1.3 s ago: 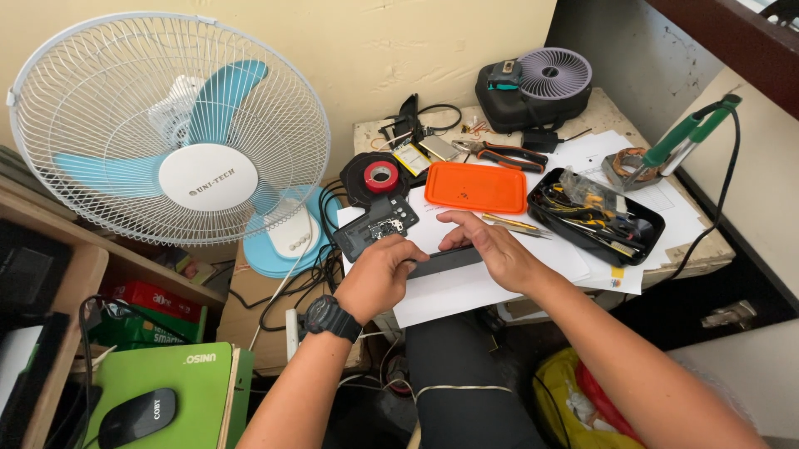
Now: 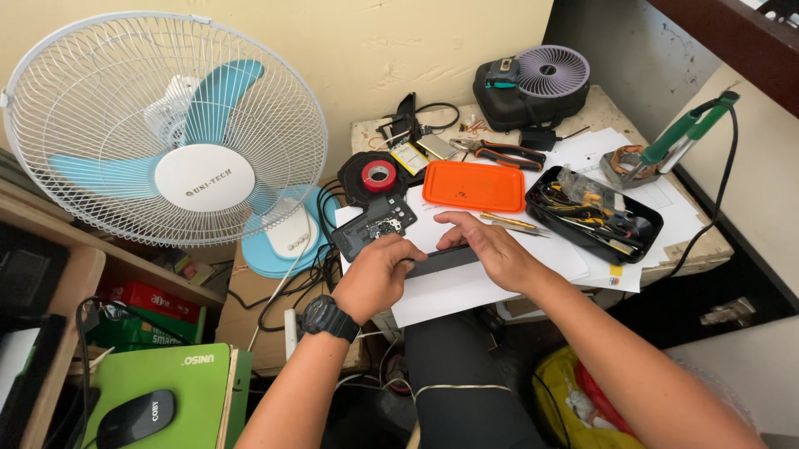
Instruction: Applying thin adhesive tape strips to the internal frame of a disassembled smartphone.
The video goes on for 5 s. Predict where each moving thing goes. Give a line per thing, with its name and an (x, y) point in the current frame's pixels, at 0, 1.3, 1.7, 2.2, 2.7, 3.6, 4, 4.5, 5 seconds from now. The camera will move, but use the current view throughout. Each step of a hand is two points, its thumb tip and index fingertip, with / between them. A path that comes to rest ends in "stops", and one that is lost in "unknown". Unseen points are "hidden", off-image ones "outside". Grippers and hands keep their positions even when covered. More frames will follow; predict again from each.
right hand: (474, 226)/(439, 220) (473, 227)/(438, 222) (473, 226)/(438, 221) (474, 226)/(439, 220) (470, 227)/(438, 222) (456, 248)/(441, 247) (448, 260)/(435, 245) (451, 259)/(432, 244) (456, 255)/(432, 244)

